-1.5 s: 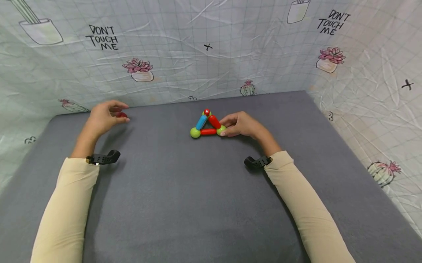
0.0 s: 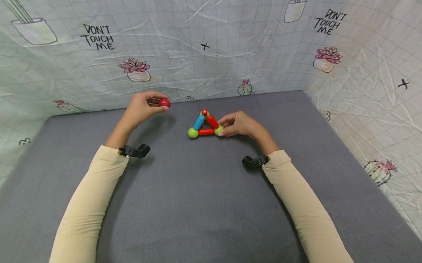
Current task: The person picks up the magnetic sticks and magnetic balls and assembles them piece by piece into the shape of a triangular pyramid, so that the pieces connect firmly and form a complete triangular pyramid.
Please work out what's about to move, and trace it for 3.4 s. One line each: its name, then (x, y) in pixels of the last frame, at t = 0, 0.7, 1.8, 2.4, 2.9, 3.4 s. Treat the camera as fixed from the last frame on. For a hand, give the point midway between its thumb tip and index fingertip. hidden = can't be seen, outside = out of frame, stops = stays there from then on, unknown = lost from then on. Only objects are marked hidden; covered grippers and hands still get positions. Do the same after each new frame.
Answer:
red magnetic ball: (164, 104) (195, 107) (205, 112) (205, 110) (205, 111) (203, 114)
left hand: (166, 103) (196, 107) (206, 111) (205, 110) (197, 123) (192, 137)

